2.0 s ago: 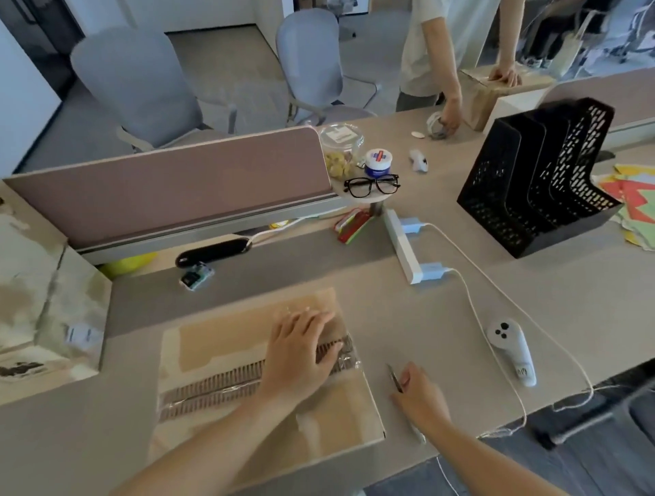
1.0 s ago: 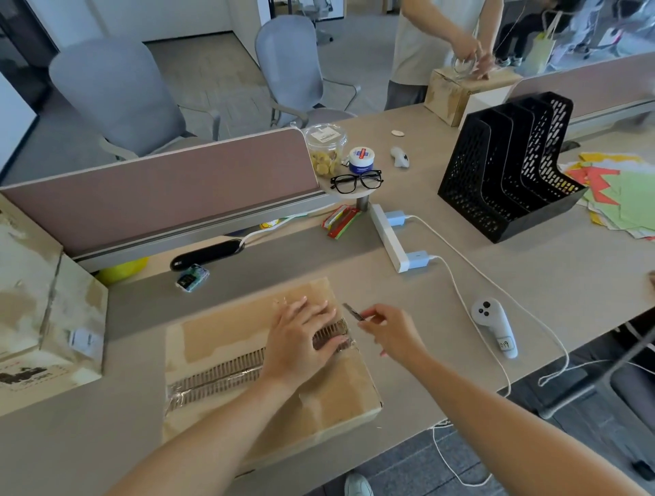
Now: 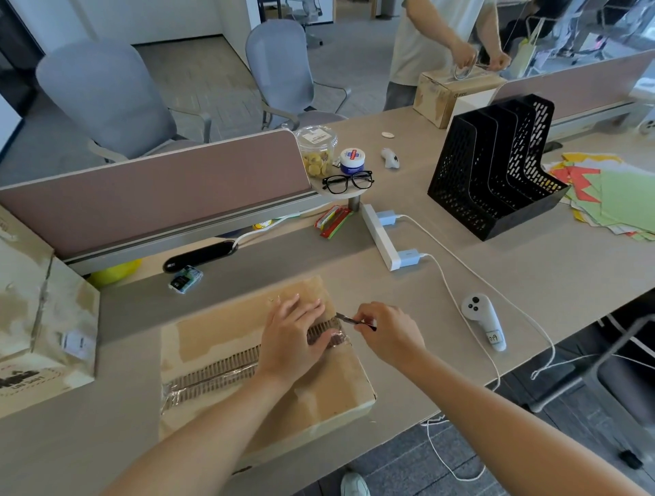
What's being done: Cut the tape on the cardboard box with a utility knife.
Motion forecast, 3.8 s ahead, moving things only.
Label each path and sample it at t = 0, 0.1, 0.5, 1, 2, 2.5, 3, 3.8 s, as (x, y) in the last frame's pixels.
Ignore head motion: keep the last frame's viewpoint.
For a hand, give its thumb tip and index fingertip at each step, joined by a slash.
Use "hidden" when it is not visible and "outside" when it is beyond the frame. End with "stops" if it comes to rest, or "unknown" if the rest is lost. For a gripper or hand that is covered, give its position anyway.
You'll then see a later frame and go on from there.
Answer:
brown cardboard box with striped tape: (261, 370) (261, 370) (261, 370) (261, 370) (208, 353) (278, 347) (274, 348) (240, 336)
slim utility knife: (359, 323) (361, 329) (369, 346) (381, 349) (291, 270) (315, 264) (327, 306) (296, 285)
left hand: (333, 329)/(322, 308) (324, 323)/(322, 306) (318, 324)/(321, 307) (318, 317)/(322, 305) (217, 322)/(159, 300) (261, 321)/(196, 307) (264, 329)/(267, 291) (264, 334)/(258, 300)
right hand: (358, 322)/(357, 322) (362, 331)/(361, 330) (366, 345)/(364, 346) (367, 347)/(371, 336) (285, 294)/(291, 269) (301, 281)/(313, 262) (330, 304)/(335, 316) (297, 290)/(302, 300)

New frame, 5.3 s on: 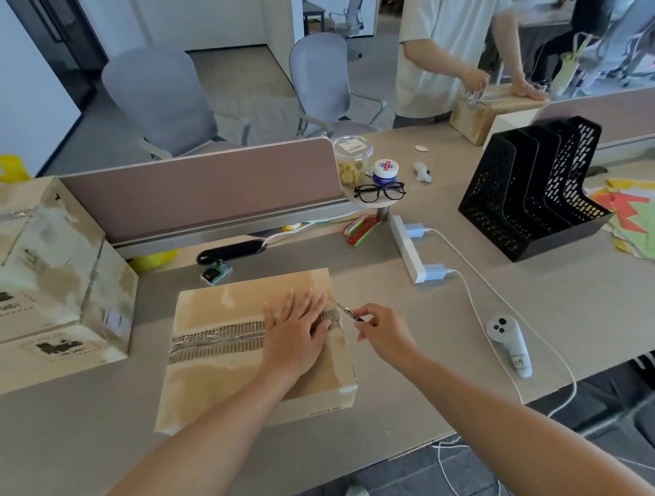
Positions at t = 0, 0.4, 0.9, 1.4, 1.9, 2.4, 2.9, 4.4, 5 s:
slim utility knife: (359, 319) (361, 324) (363, 336) (367, 339) (360, 308) (240, 294) (200, 333) (196, 341) (202, 339)
left hand: (326, 317)/(324, 291) (326, 318)/(324, 291) (325, 318)/(324, 291) (326, 318)/(323, 293) (286, 303)/(292, 295) (176, 332)/(175, 320) (168, 354)/(171, 360) (171, 354)/(170, 326) (168, 356)/(176, 328)
right hand: (356, 321)/(351, 318) (359, 325)/(355, 326) (354, 334)/(348, 333) (365, 339)/(357, 338) (367, 309)/(361, 311) (244, 293)/(234, 294) (204, 330)/(192, 332) (206, 335)/(192, 338) (215, 330)/(207, 335)

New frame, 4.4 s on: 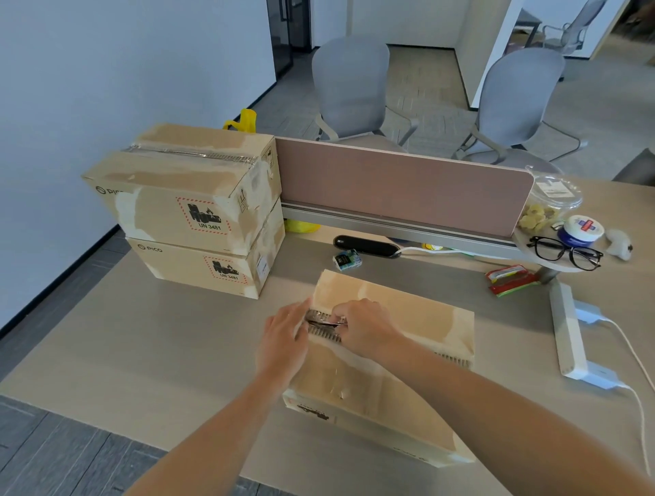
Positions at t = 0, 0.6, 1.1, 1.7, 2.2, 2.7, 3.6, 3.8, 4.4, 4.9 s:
slim utility knife: (331, 324) (338, 326) (343, 331) (373, 337) (377, 337) (396, 341) (444, 360) (453, 362) (509, 382) (528, 375)
left hand: (304, 322)/(312, 297) (302, 324)/(316, 302) (306, 324)/(315, 301) (306, 324)/(314, 301) (344, 318)/(343, 289) (344, 321)/(344, 290) (405, 337)/(421, 314) (403, 340)/(420, 314) (403, 342)/(419, 317) (411, 346)/(429, 310)
right hand: (342, 323)/(328, 319) (353, 323)/(341, 323) (364, 329)/(351, 330) (386, 331)/(366, 327) (384, 329)/(365, 327) (408, 337)/(392, 334) (454, 352)/(435, 353) (462, 355)/(443, 355) (519, 372)/(490, 364) (533, 367)/(509, 360)

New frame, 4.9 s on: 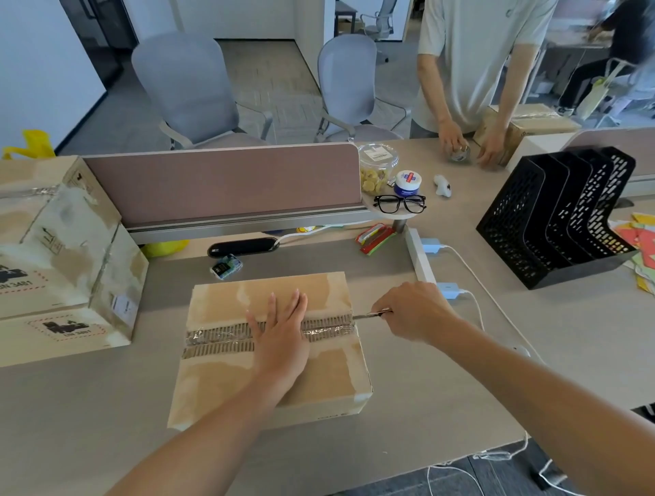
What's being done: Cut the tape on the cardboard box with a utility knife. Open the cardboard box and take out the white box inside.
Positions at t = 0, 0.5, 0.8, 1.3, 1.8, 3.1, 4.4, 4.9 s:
brown cardboard box with striped tape: (270, 348) (270, 348) (270, 348) (270, 348) (273, 356) (274, 359) (272, 393) (275, 368)
slim utility knife: (377, 314) (398, 373) (406, 401) (412, 403) stops
left hand: (293, 328)/(300, 288) (298, 323)/(306, 305) (298, 324)/(306, 305) (254, 327)/(263, 309) (213, 347)/(198, 343) (268, 338)/(266, 327) (239, 392)/(219, 389) (253, 319)/(265, 303)
right hand: (384, 305)/(370, 306) (391, 371)/(395, 375) (397, 397)/(402, 396) (388, 354)/(387, 356) (345, 338)/(344, 344) (331, 341)/(334, 336) (313, 378)/(322, 367) (319, 309)/(318, 304)

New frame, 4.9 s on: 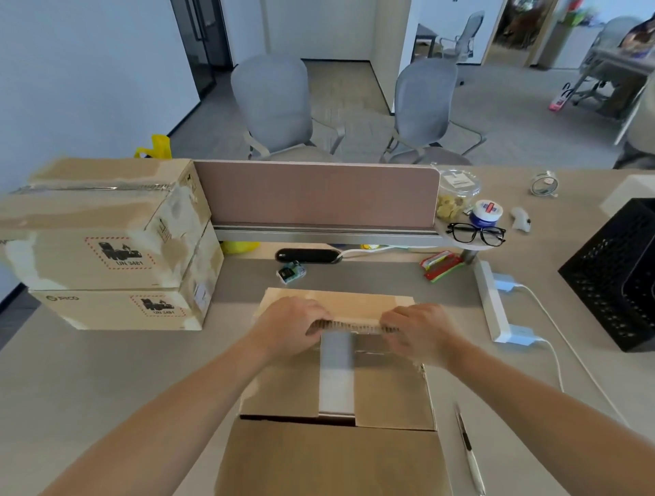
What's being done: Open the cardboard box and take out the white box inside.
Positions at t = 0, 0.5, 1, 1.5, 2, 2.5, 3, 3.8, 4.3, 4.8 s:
brown cardboard box with striped tape: (338, 384) (338, 366) stops
white box: (337, 372) (337, 372) (337, 372) (337, 372) (337, 372) (337, 372) (339, 355) (342, 357) (352, 356) (361, 310)
left hand: (321, 329)/(333, 316) (329, 291)/(323, 258) (321, 298)/(321, 289) (262, 291)/(272, 298) (263, 329)/(265, 329) (281, 299)/(283, 296) (280, 317)/(271, 313) (282, 327)/(279, 330) (298, 333)/(285, 334) (295, 283)/(273, 279)
right hand: (387, 332)/(385, 326) (374, 295)/(386, 260) (353, 309)/(376, 280) (410, 309)/(408, 307) (414, 323)/(409, 327) (404, 307)/(402, 309) (413, 323)/(410, 324) (425, 335)/(423, 339) (418, 325)/(415, 327) (437, 275)/(443, 274)

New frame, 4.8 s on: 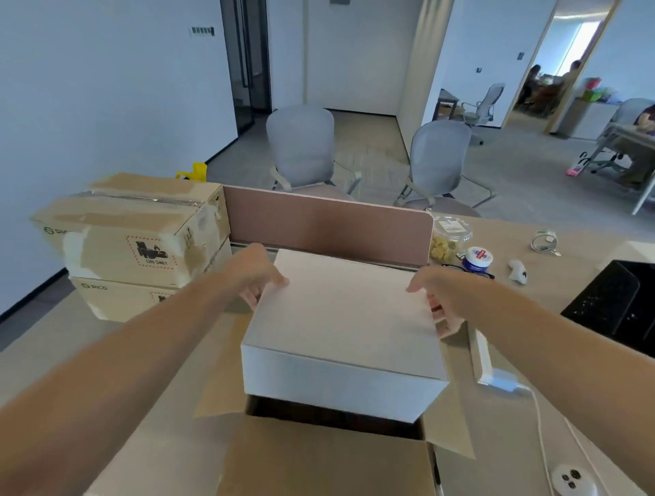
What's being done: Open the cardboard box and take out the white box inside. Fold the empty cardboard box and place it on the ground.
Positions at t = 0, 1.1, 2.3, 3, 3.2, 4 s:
brown cardboard box with striped tape: (336, 419) (336, 419) (336, 419) (334, 386) (335, 380) (337, 380)
white box: (346, 327) (112, 348) (56, 386) stops
left hand: (289, 290)/(272, 285) outside (224, 297)/(216, 287) (275, 340)/(226, 332) (262, 335)/(217, 317) (322, 363)/(318, 335)
right hand: (408, 297)/(415, 298) (94, 322)/(124, 316) (276, 323)/(288, 317) (415, 367)/(453, 386) (427, 374)/(471, 369) (342, 369)/(368, 338)

